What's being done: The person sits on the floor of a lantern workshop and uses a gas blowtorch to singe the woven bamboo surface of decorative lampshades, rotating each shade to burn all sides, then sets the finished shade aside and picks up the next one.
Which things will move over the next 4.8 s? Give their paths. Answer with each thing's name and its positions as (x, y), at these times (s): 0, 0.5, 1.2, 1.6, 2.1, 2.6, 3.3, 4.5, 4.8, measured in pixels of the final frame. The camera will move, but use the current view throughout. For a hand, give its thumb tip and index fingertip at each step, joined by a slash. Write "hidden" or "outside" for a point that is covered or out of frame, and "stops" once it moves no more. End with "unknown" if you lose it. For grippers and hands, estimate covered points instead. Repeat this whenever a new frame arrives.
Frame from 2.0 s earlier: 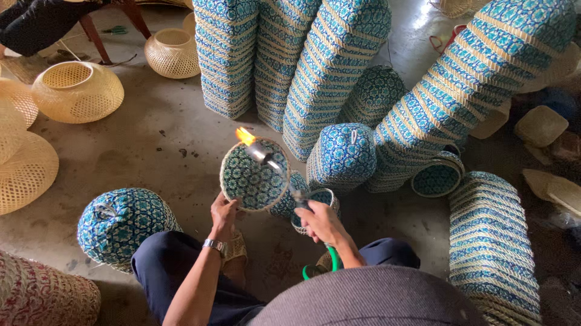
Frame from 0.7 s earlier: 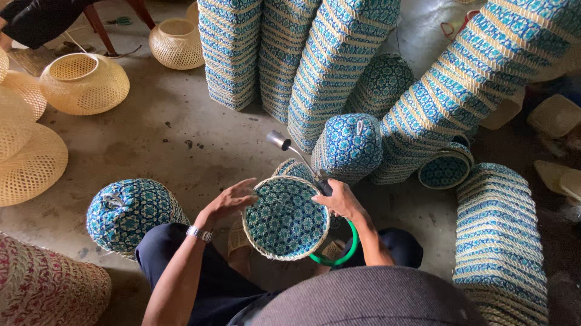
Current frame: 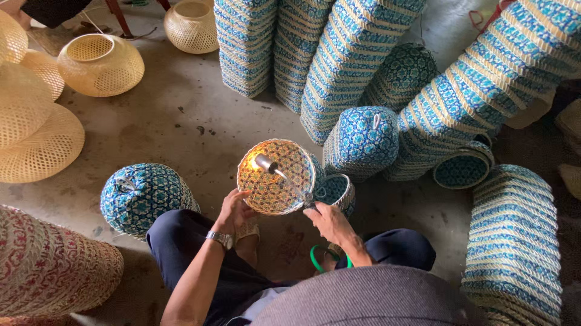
gas blowtorch with green hose: (290, 184) (292, 181) (303, 168) (314, 168) (315, 170) (316, 182) (309, 176) (305, 166) (332, 161)
blue patterned woven dome lampshade: (276, 177) (269, 173) (266, 170) (260, 165) (256, 160) (249, 153) (262, 148) (279, 155) (268, 158)
left hand: (247, 192)/(252, 187) (251, 192)/(252, 184) (247, 194)/(243, 180) (245, 190)/(242, 174) (244, 186)/(241, 175) (238, 179)/(235, 174) (251, 179)/(245, 168) (256, 180)/(261, 175) (245, 182)/(252, 185)
right hand: (307, 211)/(317, 218) (303, 204)/(318, 208) (312, 197)/(318, 204) (322, 196)/(327, 205) (324, 195)/(331, 205) (329, 206)/(338, 218) (319, 201)/(328, 212) (317, 193)/(321, 198) (331, 193)/(338, 202)

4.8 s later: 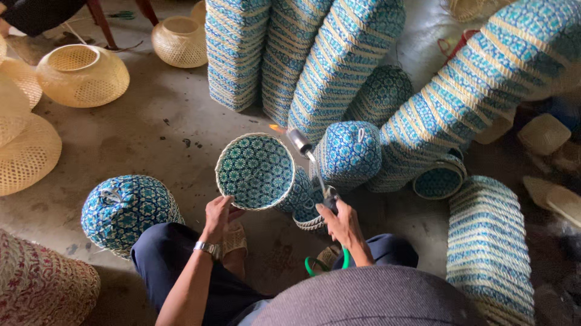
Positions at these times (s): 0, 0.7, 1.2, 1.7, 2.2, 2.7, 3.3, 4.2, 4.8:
gas blowtorch with green hose: (319, 174) (318, 170) (313, 184) (310, 193) (315, 191) (317, 192) (316, 178) (291, 185) (295, 194)
blue patterned woven dome lampshade: (255, 171) (272, 195) (229, 171) (216, 172) (214, 160) (221, 155) (217, 164) (233, 166) (216, 159)
left hand: (232, 195)/(238, 198) (256, 240)/(259, 232) (203, 170)/(204, 174) (171, 163)/(180, 170) (167, 164)/(182, 153) (179, 168)/(195, 159) (176, 159)/(184, 168) (212, 178)/(218, 171) (195, 176)/(200, 166)
right hand: (318, 205)/(324, 214) (307, 187)/(313, 195) (332, 212)/(336, 221) (335, 215)/(340, 225) (336, 217)/(339, 227) (333, 219)/(337, 230) (333, 203)/(337, 213) (316, 204)/(317, 209) (318, 213)/(323, 220)

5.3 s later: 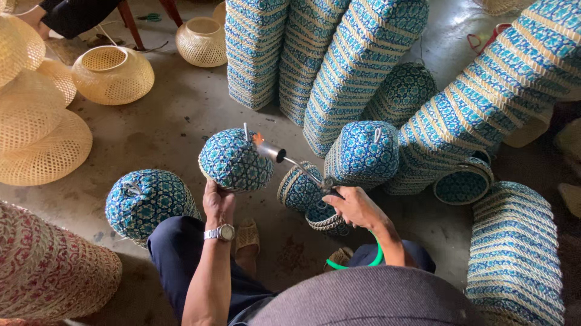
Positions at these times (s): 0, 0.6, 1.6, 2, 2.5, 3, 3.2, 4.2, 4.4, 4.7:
gas blowtorch with green hose: (309, 174) (327, 182) (333, 168) (335, 176) (320, 187) (337, 166) (337, 165) (336, 148) (339, 150) (339, 155)
blue patterned woven dome lampshade: (235, 160) (232, 144) (238, 158) (239, 159) (237, 151) (235, 152) (232, 143) (151, 186) (153, 192) (157, 181)
left hand: (208, 175)/(211, 165) (198, 162)/(204, 154) (207, 148)/(213, 142) (199, 155)/(208, 148) (211, 163)/(217, 154) (197, 155)/(205, 147) (193, 153)/(201, 142) (131, 202)/(125, 191) (131, 205)/(126, 197) (141, 192)/(106, 209)
right hand: (326, 200)/(329, 205) (343, 208)/(348, 219) (348, 188)/(358, 200) (350, 192)/(360, 205) (340, 203)/(347, 213) (353, 186)/(362, 199) (349, 183)/(356, 195) (355, 177)/(358, 188) (355, 180)/(358, 190) (354, 183)/(359, 196)

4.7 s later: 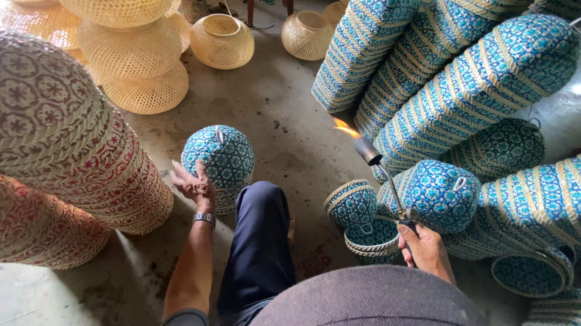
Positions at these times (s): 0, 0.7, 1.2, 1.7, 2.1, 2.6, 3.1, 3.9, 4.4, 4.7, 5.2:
gas blowtorch with green hose: (395, 191) (385, 211) (368, 213) (349, 210) (339, 193) (352, 205) (353, 184) (337, 205) (355, 214) (360, 208) (368, 208)
blue patterned woven dome lampshade: hidden hidden (316, 205) (294, 234) (296, 223) (288, 205) (274, 117) (273, 103) (280, 122) (278, 129) (282, 143)
blue patterned woven dome lampshade: (351, 205) (351, 205) (336, 214) (326, 242) (326, 225) (338, 231) (342, 237) stops
left hand: (196, 152)/(164, 155) (291, 208)/(298, 197) (314, 207)/(312, 186) (310, 234)/(310, 240) (299, 209)/(304, 214) (291, 191)/(292, 194) (277, 105)/(283, 110) (237, 85)/(253, 86) (236, 111)/(253, 106) (239, 111)/(251, 106) (246, 112)/(255, 114)
right hand: (400, 226)/(401, 242) (386, 240)/(385, 255) (368, 249)/(367, 260) (336, 235)/(350, 238) (313, 208)/(334, 220) (335, 214)/(344, 222) (337, 197)/(343, 209) (345, 240)/(341, 249) (366, 246)/(364, 260) (374, 243)/(372, 257) (382, 240)/(380, 253)

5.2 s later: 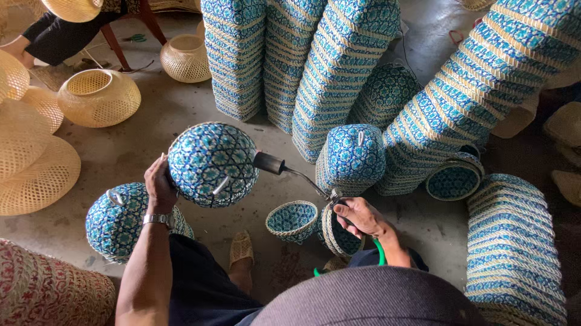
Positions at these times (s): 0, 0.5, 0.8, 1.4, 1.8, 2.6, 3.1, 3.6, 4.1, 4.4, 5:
gas blowtorch with green hose: (313, 185) (317, 178) (316, 182) (314, 174) (323, 180) (305, 185) (304, 200) (305, 188) (321, 186) (331, 182) (307, 174)
blue patterned woven dome lampshade: (213, 165) (219, 175) (218, 176) (228, 182) (225, 176) (240, 175) (226, 173) (227, 168) (228, 161) (227, 161) (242, 175)
left hand: (163, 153)/(174, 150) (181, 153)/(189, 156) (187, 156)/(192, 157) (212, 170)/(213, 167) (186, 170)/(192, 167) (215, 176)/(220, 172) (203, 181)/(209, 171) (196, 183)/(203, 172) (189, 176)/(197, 168) (181, 165)/(188, 162) (222, 173)/(226, 164)
right hand: (336, 205)/(340, 217) (338, 199)/(344, 209) (337, 202)/(344, 212) (332, 193)/(339, 203) (343, 200)/(351, 209) (327, 204)/(331, 210) (325, 216)/(331, 223) (327, 212)/(331, 220) (341, 206)/(346, 219) (353, 201)/(352, 212) (331, 191)/(336, 200)

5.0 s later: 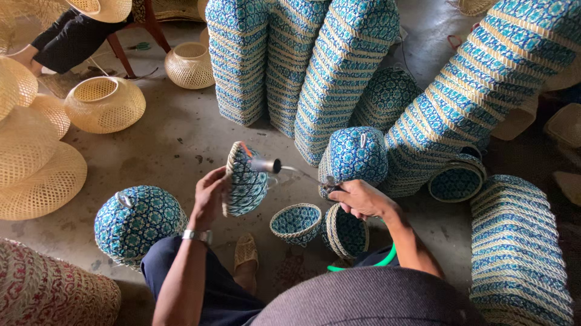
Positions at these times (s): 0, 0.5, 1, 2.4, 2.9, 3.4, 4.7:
gas blowtorch with green hose: (310, 177) (309, 200) (311, 187) (325, 172) (322, 175) (331, 189) (306, 170)
blue patterned woven dome lampshade: (245, 179) (233, 180) (235, 173) (238, 175) (234, 176) (233, 172) (239, 173)
left hand: (225, 177)/(229, 168) (216, 178)/(216, 170) (206, 177)/(210, 168) (196, 187)/(203, 180) (192, 185)/(200, 176) (190, 186)/(199, 181) (219, 183)/(224, 174)
right hand: (334, 194)/(339, 203) (334, 215)/(339, 222) (335, 205)/(343, 216) (351, 195)/(356, 203) (348, 195)/(352, 202) (355, 210)/(361, 221) (328, 194)/(330, 201)

